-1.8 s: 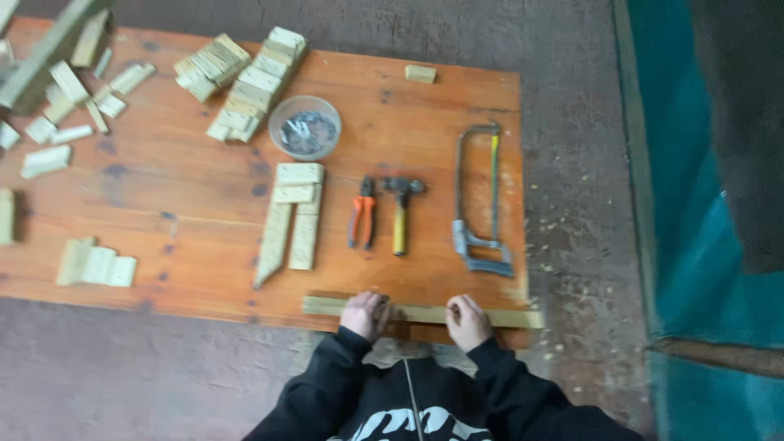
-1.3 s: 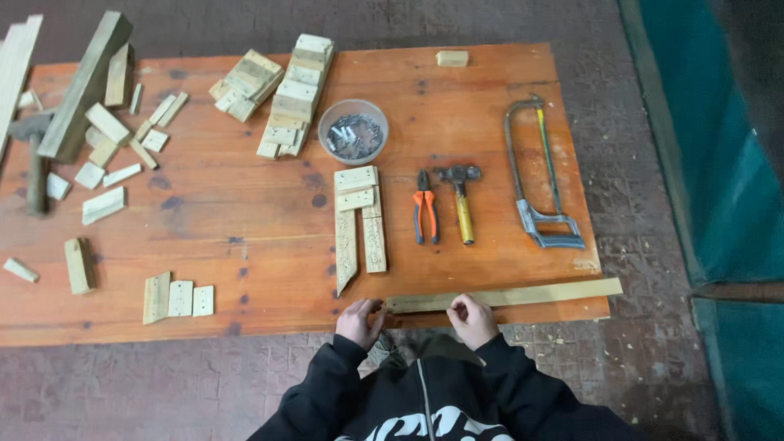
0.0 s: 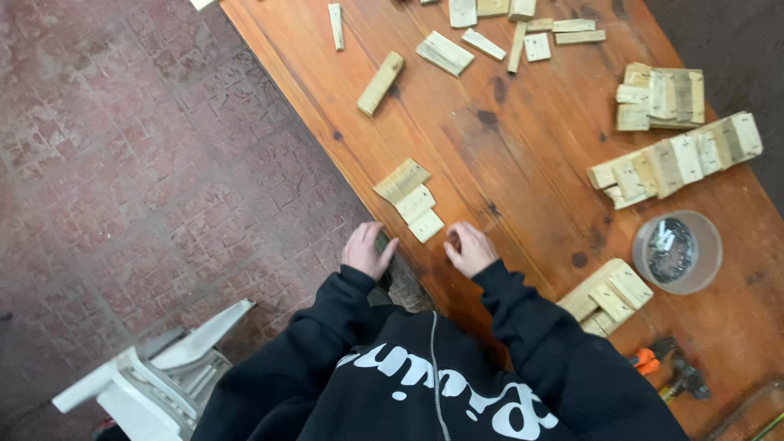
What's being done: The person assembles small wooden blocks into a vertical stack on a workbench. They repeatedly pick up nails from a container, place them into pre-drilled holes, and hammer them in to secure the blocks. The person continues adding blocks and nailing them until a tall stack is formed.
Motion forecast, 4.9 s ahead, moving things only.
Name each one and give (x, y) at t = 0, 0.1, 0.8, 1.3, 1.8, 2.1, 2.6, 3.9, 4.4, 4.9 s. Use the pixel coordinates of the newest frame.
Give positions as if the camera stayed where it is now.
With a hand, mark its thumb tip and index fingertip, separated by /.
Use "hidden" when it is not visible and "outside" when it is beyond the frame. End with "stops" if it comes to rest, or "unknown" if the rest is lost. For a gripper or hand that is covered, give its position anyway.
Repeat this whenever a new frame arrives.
flat tan wooden block with drilled holes: (401, 181) (401, 181) (426, 169) (530, 270) (574, 316) (574, 319) (580, 312) (579, 307) (577, 306) (601, 315)
left hand: (396, 242)/(385, 228) (384, 219)/(372, 204) (399, 167)/(400, 158) (519, 246)/(524, 229) (576, 311)/(577, 290) (576, 321)/(582, 297) (581, 323)/(598, 289) (588, 318)/(605, 287) (587, 315)/(602, 286) (644, 315)/(661, 291)
right hand: (446, 245)/(448, 238) (436, 219)/(438, 211) (450, 178)/(454, 164) (556, 294)/(561, 291) (597, 353)/(615, 344) (595, 353)/(609, 344) (605, 344)/(625, 338) (607, 340)/(622, 336) (608, 340)/(623, 336) (628, 334)/(638, 328)

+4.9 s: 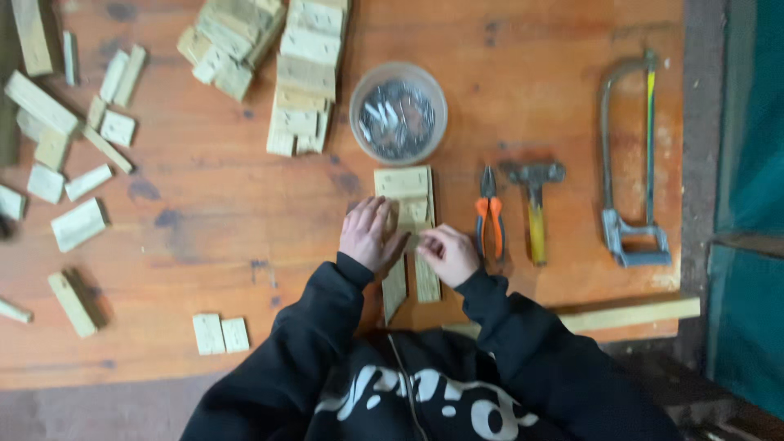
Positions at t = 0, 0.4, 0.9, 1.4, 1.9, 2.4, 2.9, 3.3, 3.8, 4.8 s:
thin steel nail: hidden hidden (391, 146) (397, 145) (405, 195) (404, 140) hidden hidden hidden hidden
thin steel nail: hidden hidden hidden hidden hidden hidden hidden (381, 141) (396, 169) (445, 269)
left hand: (406, 230)/(390, 202) (407, 199)/(388, 162) (405, 191)/(386, 158) (407, 195)/(386, 160) (402, 210)/(400, 204) (400, 184)/(382, 153) (388, 178)/(371, 152) (388, 178)/(371, 154) (395, 185)/(390, 166) (423, 282)/(420, 273)
right hand: (422, 247)/(423, 234) (408, 172)/(405, 159) (393, 153)/(393, 151) (400, 145)/(399, 128) (411, 193)/(412, 186) (412, 142)/(408, 135) (387, 143)/(383, 145) (386, 142)/(386, 143) (398, 168)/(390, 160) (452, 266)/(449, 266)

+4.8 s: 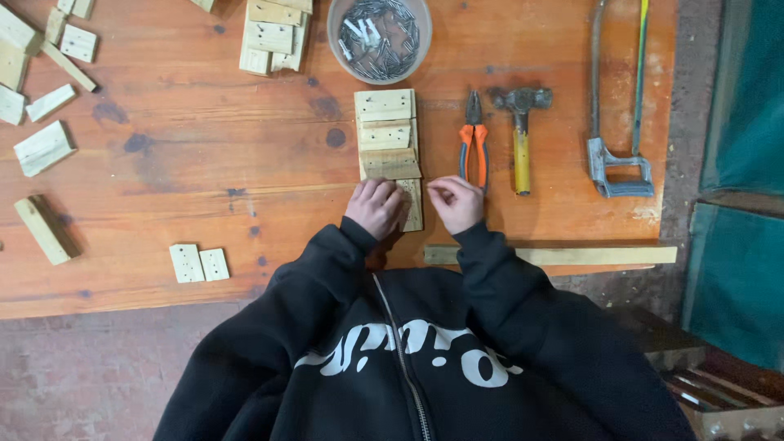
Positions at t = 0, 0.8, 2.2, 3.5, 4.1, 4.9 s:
thin steel nail: (425, 187) (405, 161) (407, 161) (406, 160) (419, 176) (410, 160)
left hand: (402, 201)/(399, 191) (408, 185)/(404, 168) (412, 187)/(405, 172) (411, 186)/(406, 171) (404, 188)/(406, 174) (412, 186)/(407, 172)
right hand: (432, 185)/(429, 184) (412, 159)/(406, 158) (411, 161)/(410, 153) (410, 161)/(407, 156) (423, 179)/(430, 180) (415, 158)/(418, 160)

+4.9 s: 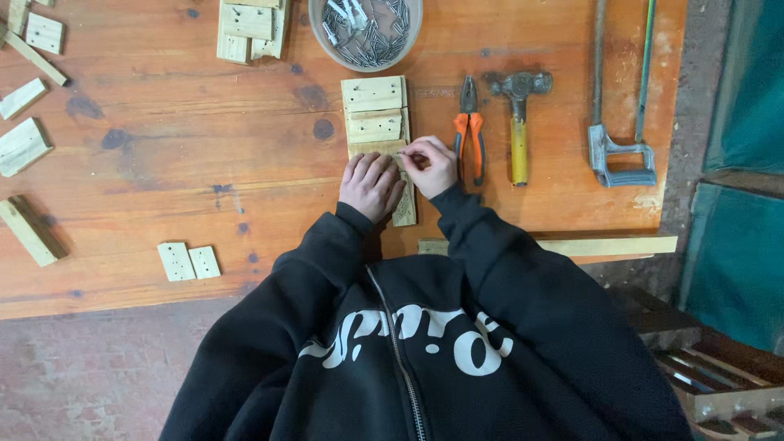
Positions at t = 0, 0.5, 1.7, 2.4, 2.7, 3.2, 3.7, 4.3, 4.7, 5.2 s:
hammer with yellow handle: (519, 123) (519, 123) (519, 123) (519, 123) (519, 123) (516, 124) (498, 160) (431, 181) stops
left hand: (403, 180)/(397, 165) (402, 177)/(395, 163) (406, 180)/(398, 165) (508, 196)/(518, 162) (512, 178)/(517, 156) (506, 184)/(512, 163) (432, 197)/(427, 197) (398, 158)/(396, 155) stops
right hand: (405, 151)/(408, 153) (402, 151)/(403, 152) (405, 156)/(405, 144) (522, 177)/(528, 169) (518, 154)/(556, 136) (505, 147)/(527, 141) (484, 177)/(497, 181) (423, 202)/(436, 207) stops

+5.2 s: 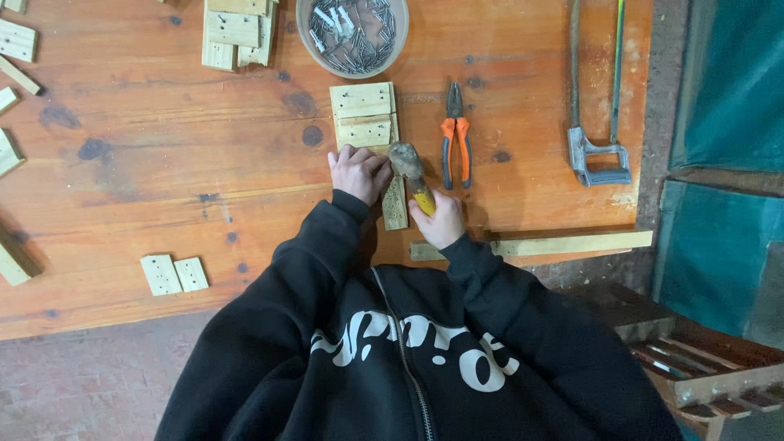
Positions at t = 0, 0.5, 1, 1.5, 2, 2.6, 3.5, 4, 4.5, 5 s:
hammer with yellow handle: (415, 185) (420, 182) (416, 182) (422, 179) (425, 177) (445, 178) (489, 139) (488, 141) (503, 139) (503, 139)
left hand: (386, 162)/(384, 162) (387, 163)/(385, 161) (385, 164)/(384, 164) (389, 173)/(381, 160) (388, 170)/(379, 157) (389, 161)/(380, 160) (477, 191)/(485, 159) (470, 189)/(473, 162) (379, 153)/(365, 131) (328, 93)/(321, 61)
right hand: (411, 202)/(423, 208) (411, 203)/(422, 207) (412, 202)/(420, 206) (413, 199)/(422, 203) (413, 199)/(418, 208) (432, 200)/(437, 207) (495, 156)/(515, 142) (487, 156)/(511, 142) (424, 160)/(430, 157) (348, 115)/(344, 103)

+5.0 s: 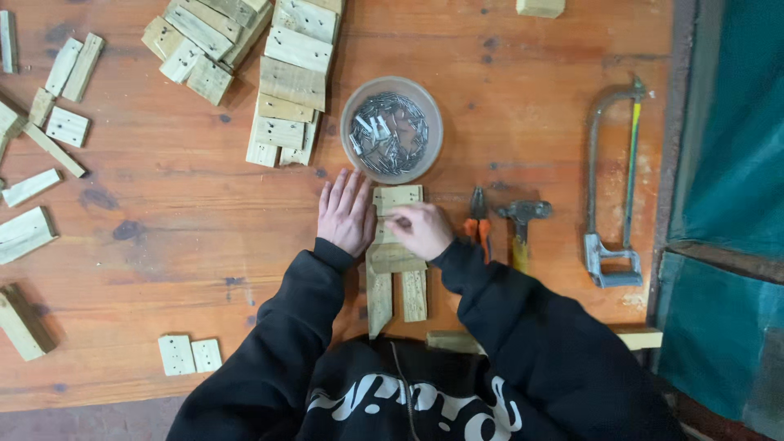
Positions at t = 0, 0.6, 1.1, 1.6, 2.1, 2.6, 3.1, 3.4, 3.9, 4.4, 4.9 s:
thin steel nail: hidden hidden (383, 157) (402, 179) (413, 259) (380, 272) (376, 272) (377, 276) hidden hidden hidden
left hand: (372, 204)/(369, 177) (368, 198)/(367, 178) (372, 199)/(367, 181) (383, 199)/(371, 174) (382, 275)/(381, 262) (391, 311)/(383, 291) (389, 311)/(380, 288) (388, 309)/(382, 289) (402, 308)/(399, 289) (509, 309)/(523, 285) (502, 302)/(516, 262)
right hand: (389, 225)/(386, 213) (378, 152)/(372, 147) (384, 155)/(384, 152) (402, 181)/(399, 170) (416, 263)/(416, 250) (384, 270)/(386, 266) (378, 269)/(376, 271) (379, 271)/(379, 276) (425, 288)/(426, 283) (532, 294)/(543, 287) (515, 271)/(534, 254)

